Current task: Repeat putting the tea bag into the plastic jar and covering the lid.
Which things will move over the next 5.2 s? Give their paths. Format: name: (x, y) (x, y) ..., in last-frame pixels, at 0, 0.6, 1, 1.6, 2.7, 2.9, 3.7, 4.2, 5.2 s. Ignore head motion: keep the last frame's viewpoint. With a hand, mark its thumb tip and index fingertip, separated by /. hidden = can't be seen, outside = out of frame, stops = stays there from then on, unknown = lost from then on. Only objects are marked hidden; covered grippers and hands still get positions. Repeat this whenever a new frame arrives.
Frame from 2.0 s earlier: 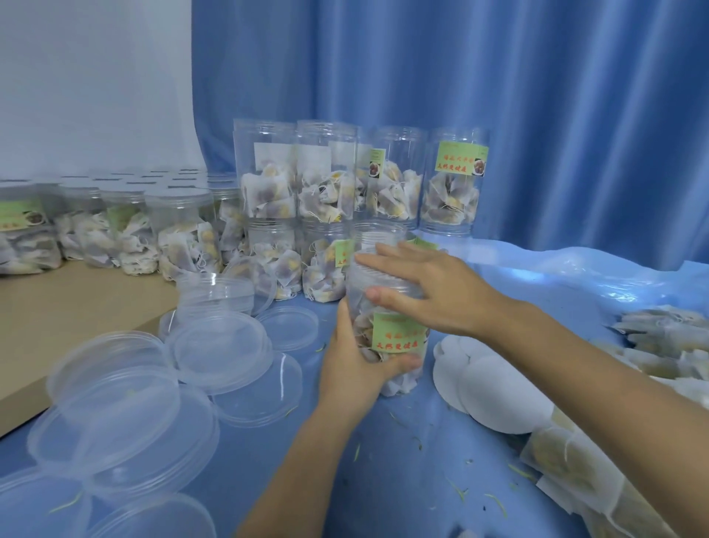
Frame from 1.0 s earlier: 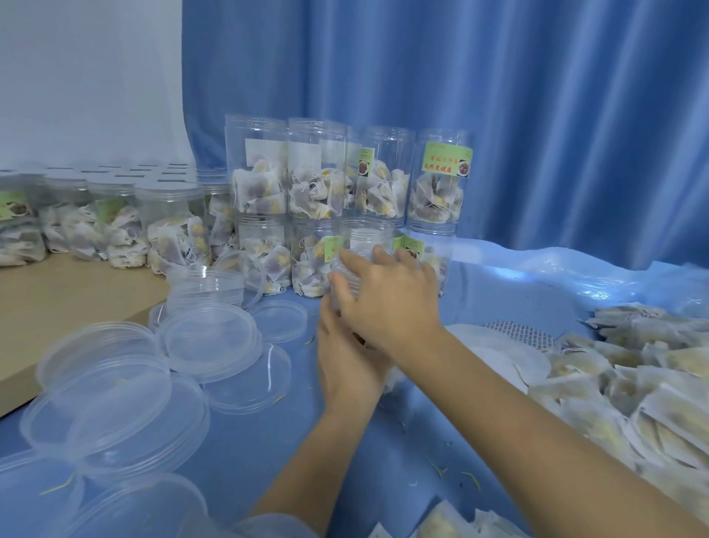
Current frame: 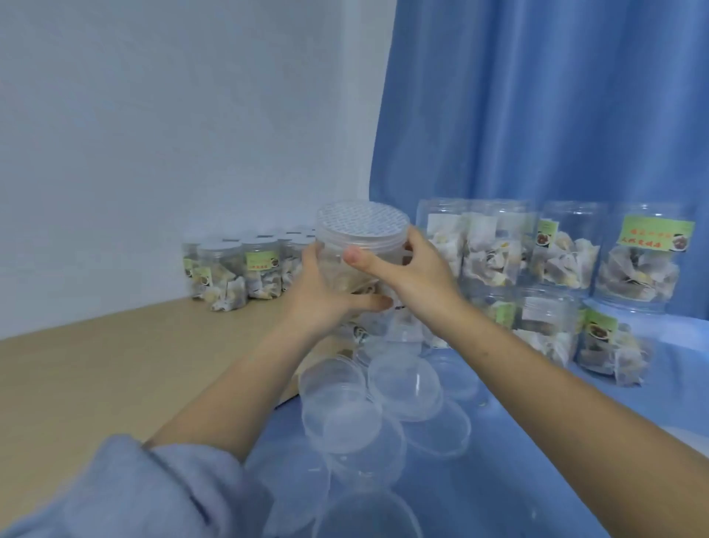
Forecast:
clear plastic jar of tea bags: (361, 277) (289, 326) (283, 278) stops
clear plastic lid with liner: (362, 220) (286, 279) (280, 249) stops
clear plastic jar of tea bags: (545, 329) (545, 329) (545, 329) (545, 329) (577, 378) (582, 407) stops
white tea bag: hidden hidden hidden hidden hidden hidden outside outside (601, 418)
left hand: (394, 301)/(328, 245) (296, 326)/(261, 287) (283, 315)/(262, 283) (491, 296)/(500, 272) (596, 340)/(563, 327) (603, 373)/(578, 333) outside outside (569, 391)/(561, 393)
right hand: (347, 253)/(370, 226) (254, 292)/(276, 278) (292, 310)/(305, 282) (501, 286)/(483, 273) (597, 331)/(603, 316) (606, 363)/(613, 341) outside outside (639, 357)/(624, 347)

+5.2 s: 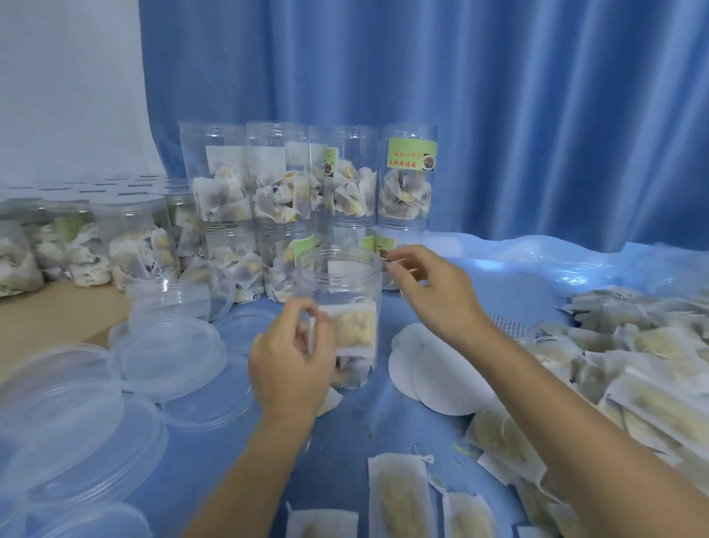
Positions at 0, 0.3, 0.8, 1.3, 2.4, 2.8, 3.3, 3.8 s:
clear plastic jar of tea bags: (340, 300) (340, 300) (340, 300) (340, 300) (340, 300) (340, 300) (340, 300) (353, 309)
clear plastic lid: (168, 353) (168, 353) (168, 353) (168, 353) (275, 343) (276, 327) (360, 285) (392, 246)
round white seal liner: (443, 372) (452, 376) (399, 359) (358, 319) (355, 314) (325, 314) (362, 281) (394, 246)
white tea bag: (347, 329) (333, 419) stops
left hand: (323, 311)/(324, 315) (339, 329)/(338, 347) (316, 328)/(321, 342) (260, 365)/(256, 345) (295, 316)/(285, 303) (249, 289)/(279, 284) (334, 238)/(337, 226) (392, 327)/(314, 271)
right hand: (389, 263)/(381, 257) (422, 394)/(415, 343) (379, 361)/(366, 347) (364, 290)/(356, 280) (363, 286)/(364, 277) (338, 294)/(352, 279) (361, 268)/(356, 254) (392, 259)/(380, 218)

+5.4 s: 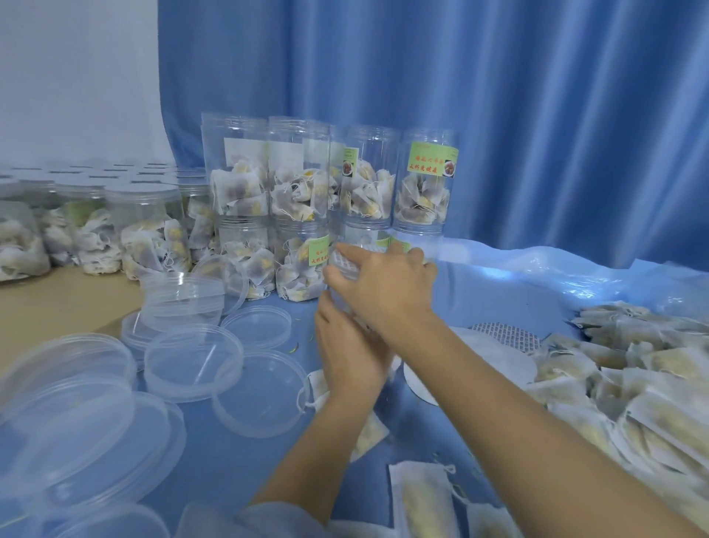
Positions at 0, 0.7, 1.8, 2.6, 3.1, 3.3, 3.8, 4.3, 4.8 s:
clear plastic jar of tea bags: (363, 322) (228, 230) (30, 242) (37, 242) stops
clear plastic jar of tea bags: (299, 171) (299, 171) (299, 171) (299, 171) (302, 166) (308, 153) (355, 201) (374, 317) (373, 314)
clear plastic lid: (360, 262) (228, 169) (13, 189) stops
round white seal liner: hidden (228, 165) (13, 187) stops
left hand: (370, 310)/(334, 284) (250, 216)/(172, 194) (10, 268)/outside (339, 140)/(270, 116) (324, 185)/(275, 162) (324, 182)/(273, 145) (368, 229)/(304, 185) (385, 334)/(325, 288) (298, 339)/(306, 313)
right hand: (328, 265)/(337, 245) (154, 185)/(230, 162) (25, 265)/(62, 232) (342, 140)/(341, 118) (349, 186)/(350, 177) (343, 183)/(357, 164) (353, 207)/(398, 132) (384, 324)/(410, 258) (342, 414)/(326, 373)

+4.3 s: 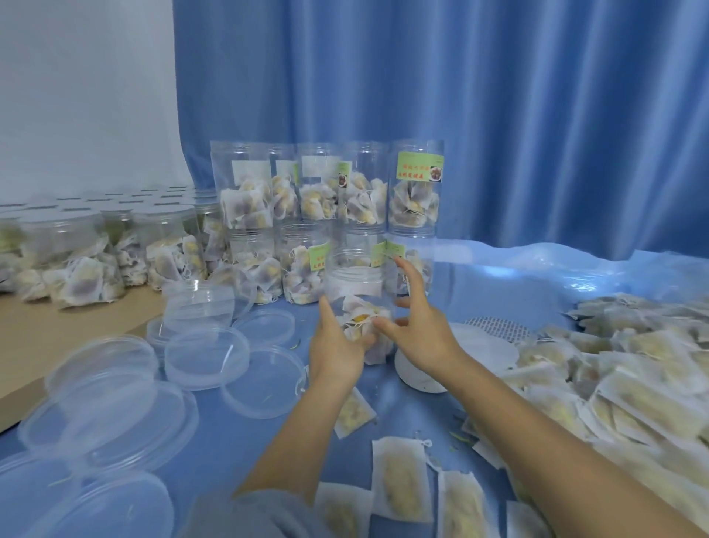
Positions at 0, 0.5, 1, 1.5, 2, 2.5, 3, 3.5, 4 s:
clear plastic lid: (264, 382) (264, 382) (264, 382) (291, 380) (286, 287) (394, 330) (376, 350) (387, 346) (400, 309)
round white seal liner: hidden (453, 346) (453, 346) (453, 346) (453, 346) (458, 347) (464, 348) (395, 344) (405, 309)
white tea bag: (352, 413) (353, 405) (369, 334) hidden hidden hidden hidden hidden hidden
left hand: (375, 327)/(320, 288) (295, 333)/(301, 310) (268, 332)/(268, 315) (238, 329)/(239, 315) (284, 284)/(263, 263) (421, 323)/(406, 278) (403, 326)/(388, 310) (361, 298)/(425, 319) (387, 314)/(380, 298)
right hand: (371, 317)/(393, 257) (333, 398)/(320, 363) (352, 260)/(352, 253) (289, 349)/(309, 363) (317, 275)/(313, 262) (416, 312)/(405, 284) (436, 325)/(447, 340) (388, 337)/(378, 345) (390, 317)/(402, 257)

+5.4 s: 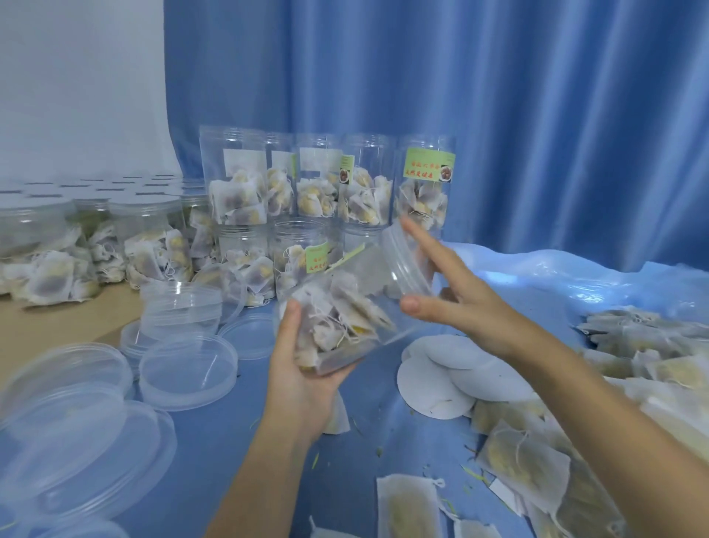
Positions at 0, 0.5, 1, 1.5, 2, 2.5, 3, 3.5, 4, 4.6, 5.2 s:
clear plastic jar of tea bags: (352, 305) (362, 327) (354, 317) (335, 261) (250, 205) (16, 256) (89, 262) stops
clear plastic jar of tea bags: (302, 257) (302, 257) (302, 257) (302, 257) (302, 257) (302, 257) (302, 257) (302, 257) (303, 260) (320, 255) (354, 319)
clear plastic lid: (409, 264) (428, 315) (410, 286) (361, 194) (255, 105) outside (73, 213) stops
round white seal liner: (411, 263) (431, 316) (414, 285) (364, 189) (251, 94) outside (70, 210) stops
left hand: (304, 299)/(330, 288) (321, 320)/(314, 290) (300, 312)/(330, 307) (272, 262)/(327, 282) (235, 275)/(245, 216) (16, 302)/outside (73, 305)/(45, 282) (180, 246)/(183, 233) (310, 257)/(301, 224) (324, 237)/(312, 227) (343, 319)/(308, 254)
right hand: (395, 306)/(397, 216) (422, 304)/(409, 268) (412, 308)/(407, 260) (356, 247)/(413, 171) (206, 214)/(268, 178) outside/(35, 244) (95, 277)/(107, 250) (192, 231)/(178, 210) (335, 264)/(332, 243) (323, 246)/(335, 224) (366, 311)/(390, 256)

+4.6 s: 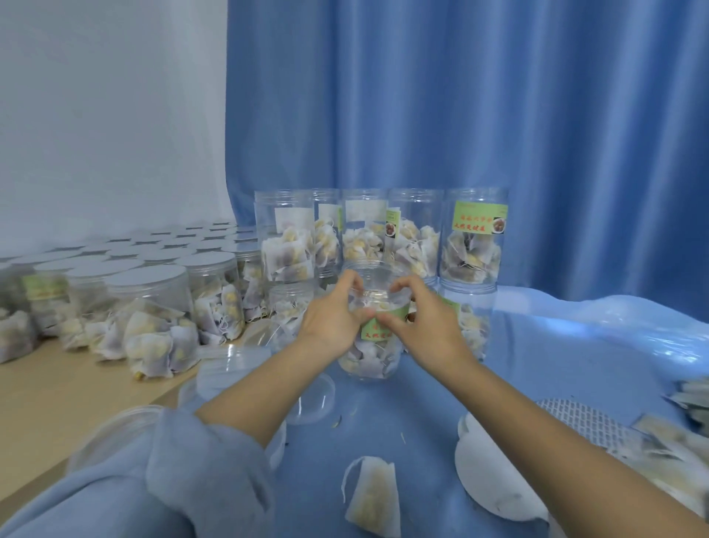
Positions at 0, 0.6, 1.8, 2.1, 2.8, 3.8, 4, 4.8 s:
clear plastic jar of tea bags: (371, 325) (412, 408) (425, 498) (425, 498) (425, 498) (425, 498) (425, 498) (415, 404)
clear plastic lid: (240, 442) (240, 442) (240, 442) (240, 442) (239, 439) (394, 450) (411, 429) (504, 414)
round white seal liner: hidden (502, 480) (502, 480) (500, 471) (443, 473) (400, 470) (418, 454) (512, 426)
white tea bag: (374, 497) (374, 497) (374, 497) (374, 497) (374, 497) hidden hidden (378, 369)
left hand: (374, 302)/(361, 292) (397, 395)/(359, 324) (370, 441)/(362, 399) (387, 445)/(355, 393) (281, 471)/(267, 436) (368, 413)/(375, 396) (403, 401)/(394, 397) (438, 413)/(349, 352)
right hand: (374, 312)/(385, 289) (422, 388)/(445, 325) (456, 352)/(452, 351) (488, 436)/(506, 426) (440, 410)/(439, 380) (415, 461)/(396, 405) (378, 515)/(405, 362) (543, 381)/(472, 382)

